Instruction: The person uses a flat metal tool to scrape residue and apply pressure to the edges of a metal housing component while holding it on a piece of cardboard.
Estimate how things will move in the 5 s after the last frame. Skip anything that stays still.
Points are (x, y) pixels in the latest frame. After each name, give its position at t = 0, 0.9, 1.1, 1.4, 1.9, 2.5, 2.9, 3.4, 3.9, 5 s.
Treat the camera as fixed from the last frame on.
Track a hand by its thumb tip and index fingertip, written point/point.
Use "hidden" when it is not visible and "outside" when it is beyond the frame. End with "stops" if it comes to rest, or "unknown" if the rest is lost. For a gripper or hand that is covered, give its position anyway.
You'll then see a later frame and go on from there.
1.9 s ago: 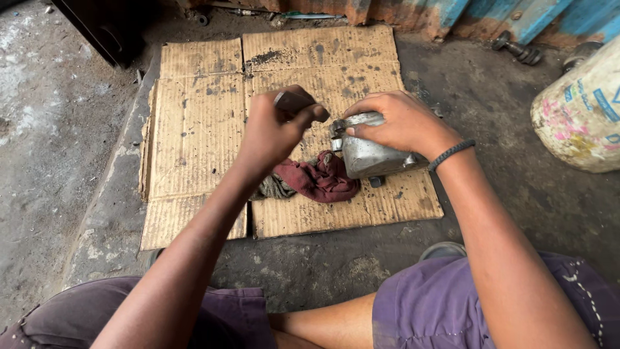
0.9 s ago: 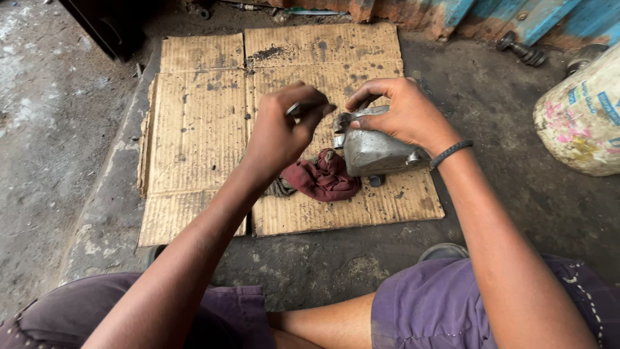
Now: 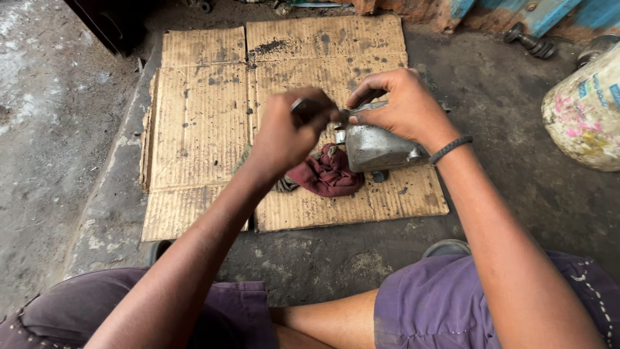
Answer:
flat metal scraper blade: (310, 108) (330, 116) (307, 96) (304, 94) (307, 102) (297, 100) (282, 81) (315, 101) (296, 74) (304, 89)
left hand: (332, 118)/(333, 119) (335, 116)/(340, 119) (328, 112)/(332, 113) (317, 99)/(318, 99) (321, 113)/(322, 107) (314, 96)/(310, 100) (308, 95)/(294, 83) (328, 103)/(320, 103) (293, 86)/(303, 81) (317, 90)/(299, 87)
right hand: (351, 120)/(351, 104) (350, 121)/(348, 102) (354, 120)/(350, 99) (355, 118)/(370, 106) (366, 116)/(363, 101) (365, 114)/(363, 98) (361, 114)/(359, 101) stops

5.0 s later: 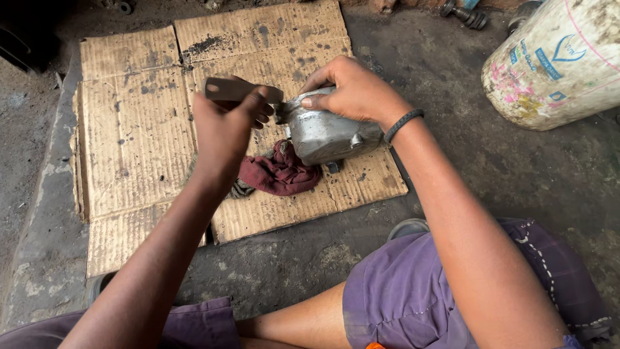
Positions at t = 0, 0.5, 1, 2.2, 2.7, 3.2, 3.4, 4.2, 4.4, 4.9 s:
flat metal scraper blade: (242, 91) (254, 101) (261, 92) (247, 84) (253, 90) (276, 108) (268, 111) (269, 122) (268, 115) (274, 113)
gray metal housing cover: (329, 130) (334, 127) (342, 123) (345, 124) (342, 124) (338, 131) (343, 123) (340, 124) (335, 127) (345, 120)
left hand: (255, 90)/(236, 89) (270, 103)/(274, 111) (281, 94)/(287, 95) (264, 85)/(270, 95) (265, 90)/(271, 99) (285, 111)/(291, 116) (278, 108)/(288, 113) (282, 114)/(292, 120) (282, 109)/(292, 116) (290, 106)/(297, 113)
right hand: (306, 106)/(304, 91) (313, 103)/(311, 91) (340, 95)/(331, 83) (342, 93)/(338, 90) (336, 106)/(329, 87) (319, 118)/(326, 99) (329, 110)/(335, 91) (326, 107)/(329, 93) (325, 111)/(329, 97) (339, 107)/(342, 90)

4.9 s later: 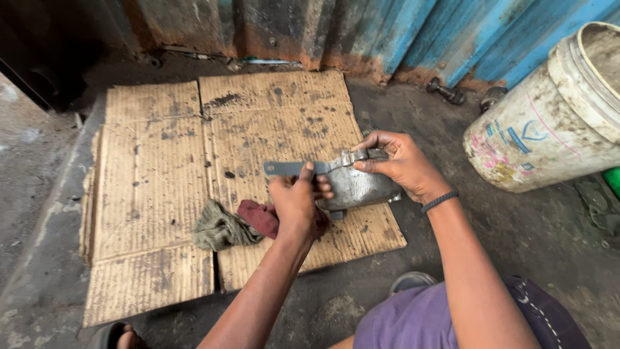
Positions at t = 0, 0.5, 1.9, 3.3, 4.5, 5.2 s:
flat metal scraper blade: (294, 169) (290, 170) (300, 163) (307, 163) (297, 163) (302, 158)
right hand: (356, 169)/(358, 154) (359, 169)/(362, 154) (355, 169)/(356, 155) (353, 170)/(353, 155) (351, 166)/(347, 149) (350, 147)/(344, 147)

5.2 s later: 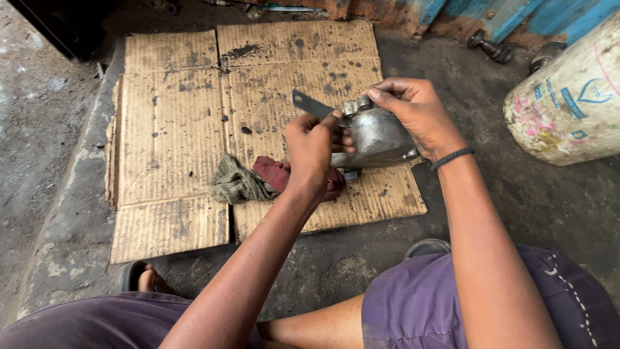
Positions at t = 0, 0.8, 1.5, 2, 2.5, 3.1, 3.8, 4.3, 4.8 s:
flat metal scraper blade: (318, 108) (345, 131) (344, 143) (333, 106) (338, 103) (277, 85) (334, 119) (337, 120) (278, 93)
gray metal housing cover: (378, 134) (380, 133) (378, 133) (379, 135) (378, 134) (359, 129) (373, 124) (374, 123) (364, 121)
left hand: (334, 114)/(340, 123) (341, 142)/(345, 121) (345, 147)/(346, 131) (356, 111)/(352, 112) (361, 109)/(359, 106) (303, 100)/(296, 92) (335, 123)/(344, 95) (340, 120)/(348, 96) (287, 104)/(282, 103)
right hand: (372, 95)/(365, 96) (366, 94)/(364, 96) (366, 93)/(363, 94) (368, 89)/(365, 89) (391, 66)/(381, 74) (354, 95)/(350, 87) (368, 81)/(362, 77) (367, 79)/(361, 77) (368, 75)/(362, 71)

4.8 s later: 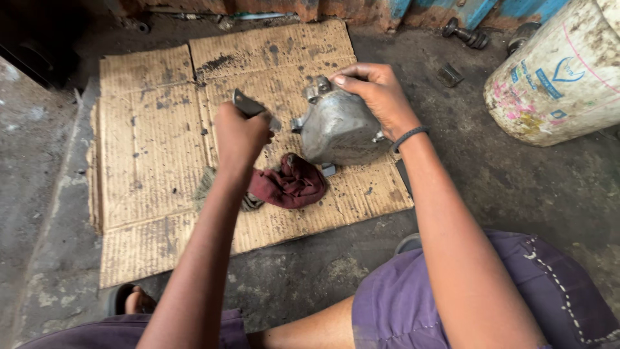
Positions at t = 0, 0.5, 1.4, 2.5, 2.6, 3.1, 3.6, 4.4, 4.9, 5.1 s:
flat metal scraper blade: (255, 109) (281, 106) (234, 108) (284, 106) (274, 100) (278, 104) (276, 115) (281, 111) (287, 120) (304, 123)
left hand: (265, 118)/(260, 118) (288, 106)/(291, 101) (243, 106)/(244, 100) (293, 105)/(300, 97) (284, 98)/(290, 92) (289, 105)/(295, 97) (287, 119)/(298, 119) (294, 110)/(300, 102) (295, 117)/(300, 102) (301, 125)/(309, 109)
right hand: (339, 82)/(333, 79) (327, 84)/(329, 86) (331, 82)/(332, 85) (335, 84)/(338, 82) (336, 85)/(339, 83) (332, 84)/(335, 82) (331, 89)/(334, 90) (328, 91)/(331, 91) (332, 90)/(336, 89) (335, 86)/(338, 86)

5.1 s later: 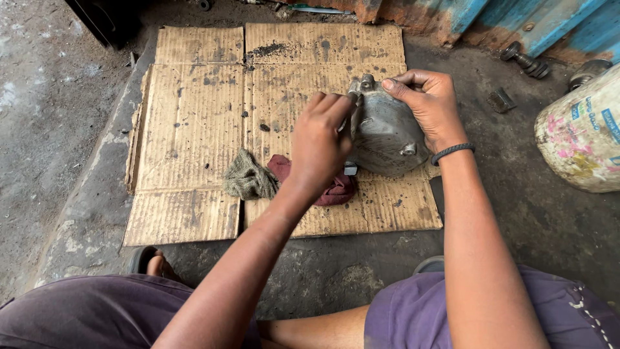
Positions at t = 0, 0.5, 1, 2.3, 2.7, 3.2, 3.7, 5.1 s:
flat metal scraper blade: (347, 116) (331, 115) (330, 97) (323, 89) (358, 134) (350, 114) (362, 130) (346, 114)
left hand: (343, 118)/(355, 103) (332, 116)/(345, 105) (346, 103)/(354, 98) (339, 84)/(342, 81) (365, 122)/(378, 104) (377, 104)/(378, 93) (361, 140)/(376, 106) (358, 109)/(358, 101)
right hand: (384, 85)/(387, 85) (388, 81)/(391, 81) (386, 85)/(389, 86) (401, 77)/(403, 92) (394, 78)/(407, 101) (386, 78)/(395, 98) (389, 80)/(391, 94) (393, 77)/(412, 100)

